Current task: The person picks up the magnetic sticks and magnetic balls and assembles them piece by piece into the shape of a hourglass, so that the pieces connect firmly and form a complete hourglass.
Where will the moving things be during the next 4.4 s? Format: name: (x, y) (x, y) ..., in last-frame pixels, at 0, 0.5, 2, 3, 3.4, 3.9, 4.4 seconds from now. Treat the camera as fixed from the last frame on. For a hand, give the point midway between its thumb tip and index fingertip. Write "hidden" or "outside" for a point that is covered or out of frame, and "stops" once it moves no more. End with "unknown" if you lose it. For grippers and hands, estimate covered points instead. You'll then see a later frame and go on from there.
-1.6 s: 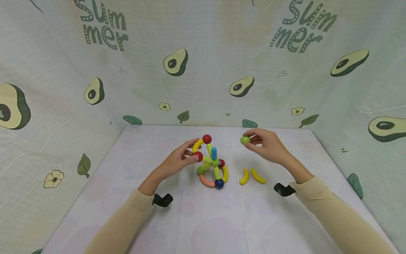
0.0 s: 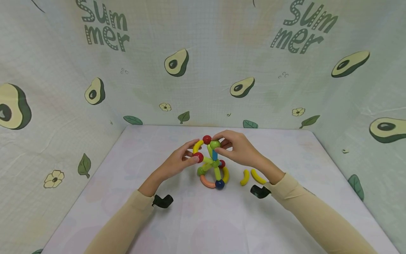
curved yellow magnetic stick: (258, 177) (258, 177) (257, 177) (264, 169) (264, 167) (238, 145) (222, 128)
right hand: (215, 148) (216, 148) (257, 180) (265, 169) (265, 167) (238, 145) (221, 129)

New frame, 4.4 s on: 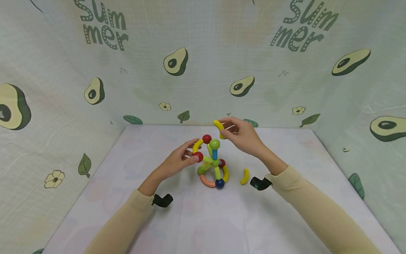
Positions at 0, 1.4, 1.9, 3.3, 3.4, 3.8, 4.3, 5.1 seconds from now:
green magnetic ball: (215, 145) (230, 145) (231, 146) (227, 140) stops
curved yellow magnetic stick: (221, 128) (223, 133) (221, 136) (214, 135) stops
right hand: (221, 128) (223, 132) (222, 136) (224, 141) (224, 141) stops

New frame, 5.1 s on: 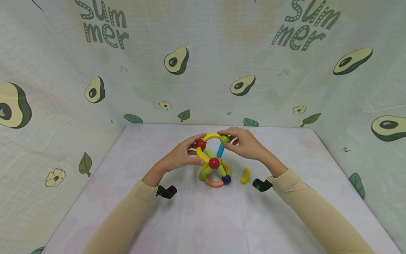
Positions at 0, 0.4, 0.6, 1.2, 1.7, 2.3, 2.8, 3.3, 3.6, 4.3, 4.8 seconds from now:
curved yellow magnetic stick: (246, 176) (246, 176) (246, 176) (246, 176) (244, 177) (245, 178) (246, 175) (241, 157) (237, 147) (233, 144) (232, 148)
right hand: (222, 141) (227, 140) (234, 146) (251, 169) (244, 174) (243, 178) (243, 175) (239, 155) (235, 145) (230, 140) (231, 143)

